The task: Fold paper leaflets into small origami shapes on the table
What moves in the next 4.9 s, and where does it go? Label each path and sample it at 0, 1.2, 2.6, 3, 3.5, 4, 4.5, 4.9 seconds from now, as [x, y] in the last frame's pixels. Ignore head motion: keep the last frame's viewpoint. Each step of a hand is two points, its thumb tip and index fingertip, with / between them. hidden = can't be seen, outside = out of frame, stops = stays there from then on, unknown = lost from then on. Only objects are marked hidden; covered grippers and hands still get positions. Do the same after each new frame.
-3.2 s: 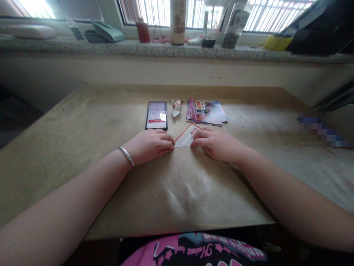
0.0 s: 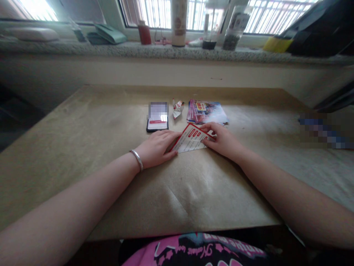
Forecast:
red-bordered printed paper leaflet: [192, 140] [192, 148] [193, 154] [191, 154] [190, 150] [190, 151] [191, 147] [190, 147]
left hand: [177, 152]/[181, 135] [179, 148]/[184, 145] [179, 156]/[186, 155] [179, 159]/[188, 147] [179, 163]/[187, 146] [178, 162]/[188, 148] [177, 165]/[187, 148] [178, 162]/[186, 149]
right hand: [204, 140]/[199, 131] [198, 150]/[195, 149] [200, 158]/[192, 141] [202, 148]/[193, 143] [203, 161]/[194, 152] [205, 167]/[194, 153] [205, 158]/[199, 160] [209, 157]/[207, 162]

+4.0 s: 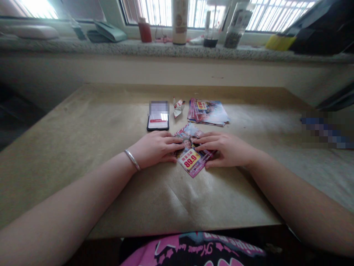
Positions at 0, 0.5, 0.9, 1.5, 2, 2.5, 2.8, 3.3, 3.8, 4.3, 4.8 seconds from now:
red-bordered printed paper leaflet: [191, 150] [191, 146] [190, 145] [199, 146] [194, 147] [195, 145] [195, 145] [195, 144] [195, 144] [191, 149] [183, 151]
left hand: [178, 161]/[188, 146] [177, 164]/[188, 147] [179, 161]/[186, 148] [179, 164]/[187, 154] [179, 155]/[187, 140] [182, 156]/[190, 149] [184, 157]/[192, 148] [184, 159]/[192, 147] [186, 159]/[192, 147] [185, 148]/[190, 145] [185, 140]/[181, 132]
right hand: [205, 166]/[195, 152] [206, 156]/[200, 159] [210, 156]/[207, 160] [217, 147]/[223, 148] [206, 142]/[207, 145] [206, 138]/[206, 141] [205, 137]/[205, 139] [202, 135]/[203, 137] [201, 138]/[202, 137] [196, 139]/[197, 134] [190, 142]/[187, 140]

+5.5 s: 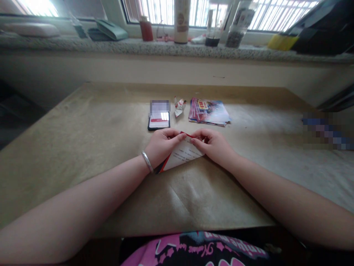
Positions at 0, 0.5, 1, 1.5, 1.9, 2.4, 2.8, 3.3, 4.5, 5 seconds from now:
red-bordered printed paper leaflet: [184, 151] [186, 149] [187, 150] [190, 145] [189, 145] [190, 146] [192, 147] [192, 148] [198, 143] [196, 141]
left hand: [189, 136]/[183, 141] [188, 131]/[184, 136] [189, 132]/[186, 137] [192, 137]/[188, 137] [189, 136]/[184, 141] [190, 137]/[185, 142] [191, 139]/[191, 139] [192, 138]/[191, 139] [193, 148]/[193, 139] [191, 149]/[191, 139]
right hand: [191, 141]/[190, 141] [194, 136]/[193, 138] [197, 136]/[198, 139] [198, 134]/[202, 139] [196, 137]/[198, 142] [193, 135]/[192, 136] [194, 136]/[192, 138] [194, 135]/[192, 138] [190, 127]/[191, 130] [190, 126]/[190, 128]

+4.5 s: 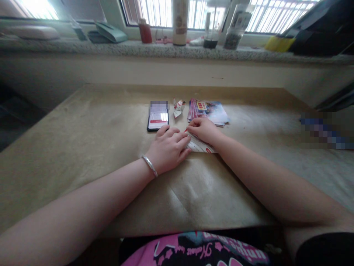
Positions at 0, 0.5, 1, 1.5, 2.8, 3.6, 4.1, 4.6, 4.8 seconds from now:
red-bordered printed paper leaflet: [195, 145] [193, 142] [194, 142] [193, 139] stops
left hand: [191, 149]/[191, 140] [189, 151]/[189, 141] [187, 151]/[191, 144] [187, 152]/[189, 141] [178, 157]/[191, 149] stops
right hand: [188, 129]/[189, 131] [188, 127]/[188, 129] [188, 127]/[189, 129] [188, 126]/[187, 127] [188, 125]/[189, 126] [200, 148]/[192, 150] [199, 150]/[193, 151] [201, 149]/[199, 151] [203, 149]/[200, 151]

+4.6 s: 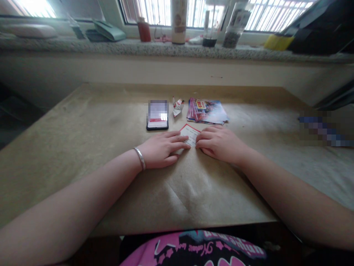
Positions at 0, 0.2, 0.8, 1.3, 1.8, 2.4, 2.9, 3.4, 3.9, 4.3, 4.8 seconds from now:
right hand: [200, 146]/[198, 148] [202, 146]/[200, 149] [212, 146]/[207, 149] [217, 145]/[211, 149] [221, 144]/[215, 148] [228, 144]/[223, 148] [206, 147]/[198, 148] [202, 147]/[191, 150] stops

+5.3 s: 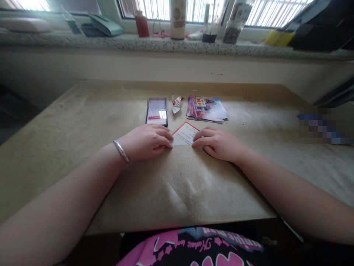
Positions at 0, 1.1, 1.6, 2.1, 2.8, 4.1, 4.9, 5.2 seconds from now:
left hand: [166, 146]/[172, 150] [160, 148]/[157, 153] [157, 148]/[154, 152] [176, 150]/[184, 147] [164, 146]/[170, 150] [160, 143]/[162, 147] [174, 142]/[176, 129] [172, 139]/[178, 125]
right hand: [204, 145]/[193, 148] [206, 145]/[195, 148] [206, 145]/[195, 148] [200, 145]/[189, 146] [212, 142]/[205, 148] [225, 138]/[219, 144] [205, 138]/[200, 130] [207, 135]/[208, 135]

